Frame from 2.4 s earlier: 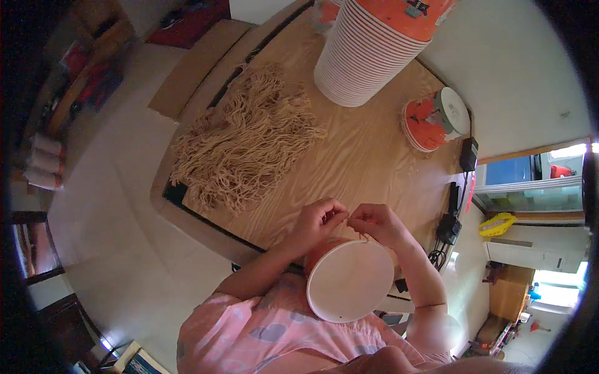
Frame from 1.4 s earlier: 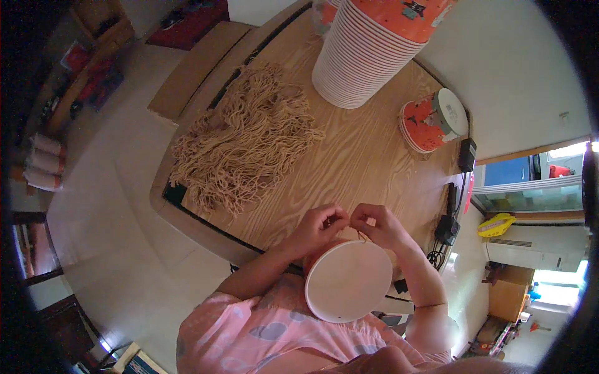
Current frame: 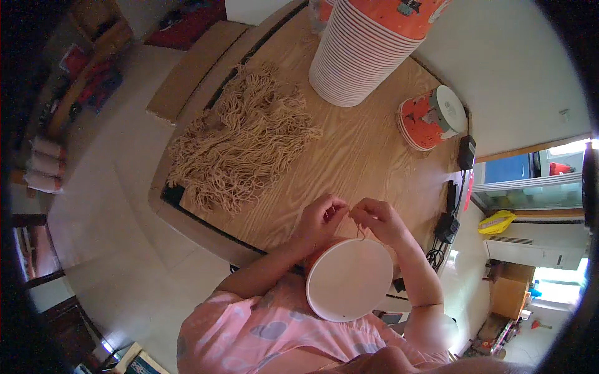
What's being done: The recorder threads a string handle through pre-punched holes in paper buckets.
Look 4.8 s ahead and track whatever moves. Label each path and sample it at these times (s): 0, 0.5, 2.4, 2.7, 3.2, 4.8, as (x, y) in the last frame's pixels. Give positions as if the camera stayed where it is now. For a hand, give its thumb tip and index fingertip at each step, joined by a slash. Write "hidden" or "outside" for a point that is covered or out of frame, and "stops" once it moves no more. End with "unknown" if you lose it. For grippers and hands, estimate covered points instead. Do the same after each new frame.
orange paper bucket with white interior: (348, 277) (349, 276) (349, 273) (350, 272) (350, 270) (348, 262)
left hand: (344, 210)/(341, 207) (346, 210)/(343, 208) (354, 208)/(357, 200) (355, 207)/(356, 205) (355, 203)/(354, 200) (348, 211)/(355, 201)
right hand: (354, 216)/(352, 217) (352, 210)/(350, 212) (364, 204)/(363, 205) (364, 207)/(362, 210) (361, 198)/(357, 208) (357, 219)/(355, 224)

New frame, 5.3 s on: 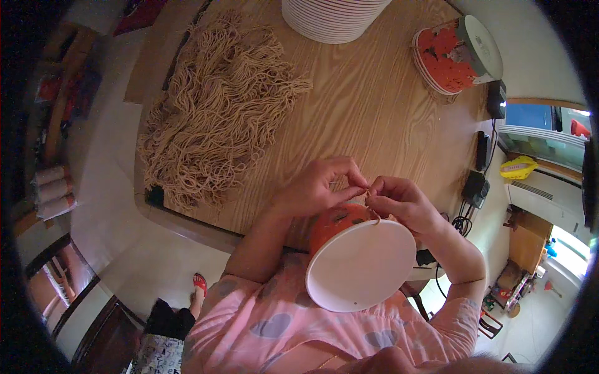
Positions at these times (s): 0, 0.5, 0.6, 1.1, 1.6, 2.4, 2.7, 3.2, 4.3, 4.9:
orange paper bucket with white interior: (358, 257) (357, 259) (357, 259) (358, 258) (359, 258) (356, 259) (362, 262) (357, 274) (352, 281) (354, 282)
tan string handle: (368, 194) (362, 190) (361, 192) (366, 203) (368, 203) (367, 206) (382, 227) (384, 233) (377, 273) (371, 275)
left hand: (358, 193)/(365, 183) (351, 178)/(355, 170) (355, 186)/(364, 173) (358, 201)/(359, 192) (360, 200)/(358, 195) (366, 208)/(370, 193) (364, 239)/(377, 221) (368, 246)/(375, 233) (360, 288)/(368, 278) (368, 296)/(371, 276)
right hand: (372, 198)/(371, 202) (368, 214)/(373, 220) (368, 213)/(373, 219) (370, 211)/(368, 213) (370, 213)/(372, 214) (377, 226)/(377, 227) (391, 240)/(391, 233) (392, 237)/(394, 232) (383, 276)/(384, 269) (380, 282)/(383, 275)

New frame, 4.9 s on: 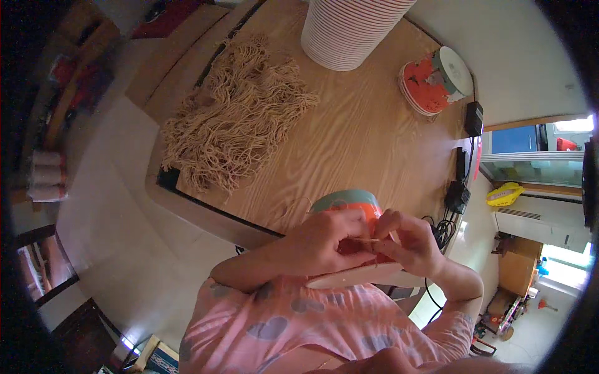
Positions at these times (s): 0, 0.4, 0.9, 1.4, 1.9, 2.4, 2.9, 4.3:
tan string handle: (369, 240) (373, 235) (372, 238) (370, 238) (371, 240) (361, 223) (365, 223) (361, 192)
left hand: (368, 260)/(368, 240) (367, 241)/(369, 230) (364, 238)/(366, 229) (361, 239)/(363, 232) (364, 241)/(366, 234) (363, 228)/(362, 224) (368, 227)/(365, 224) (363, 197)/(362, 190)
right hand: (377, 248)/(379, 240) (375, 248)/(378, 239) (383, 254)/(383, 242) (379, 268)/(371, 255) (381, 272)/(371, 258) (381, 272)/(373, 258) (376, 270)/(372, 256) (382, 235)/(393, 216)

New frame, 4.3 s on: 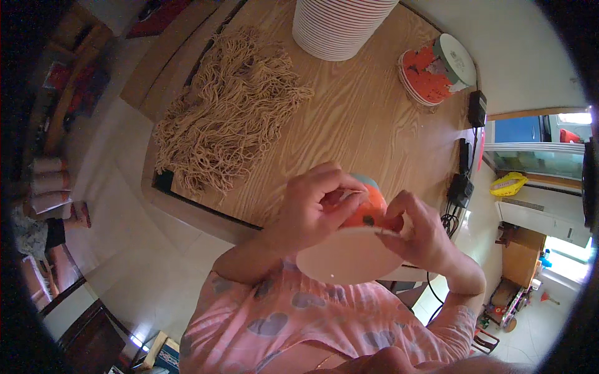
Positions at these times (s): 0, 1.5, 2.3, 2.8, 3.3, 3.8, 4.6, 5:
orange paper bucket with white interior: (351, 239) (351, 205) (350, 205) (349, 205) (351, 207) (359, 261) (359, 253) (353, 253)
tan string handle: (358, 193) (352, 178) (352, 178) (352, 178) (352, 178) (382, 221) (376, 235) (366, 227)
left hand: (359, 199)/(358, 192) (176, 203)/(179, 207) (158, 189)/(163, 191) (147, 193)/(153, 192) (164, 209)/(155, 210) (362, 234)/(370, 214) (361, 238)/(368, 227) (365, 220)/(362, 215)
right hand: (380, 237)/(391, 218) (398, 197)/(401, 168) (396, 197)/(397, 168) (392, 202)/(393, 161) (417, 192)/(423, 182) (392, 228)/(395, 221) (382, 241)/(387, 230) (375, 240)/(379, 226)

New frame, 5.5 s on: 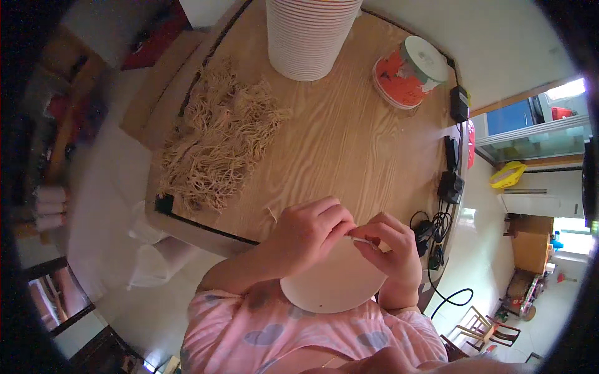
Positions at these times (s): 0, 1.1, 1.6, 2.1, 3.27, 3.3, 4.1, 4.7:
orange paper bucket with white interior: (335, 268) (349, 216) (358, 253) stops
tan string handle: (352, 237) (352, 222) (351, 244) (344, 241) (374, 249) (375, 249) (365, 266) (330, 239)
left hand: (349, 225)/(345, 224) (317, 233)/(320, 225) (343, 245)/(346, 241) (352, 266)/(355, 268) (352, 297)/(363, 293) (352, 297)/(363, 294) (339, 271)/(346, 257) (329, 251)/(329, 249)
right hand: (359, 244)/(359, 233) (384, 225)/(390, 226) (401, 247)/(396, 242) (353, 247)/(353, 242) (402, 239)/(391, 215) (402, 242)/(392, 218) (377, 279)/(391, 265) (342, 257)/(348, 253)

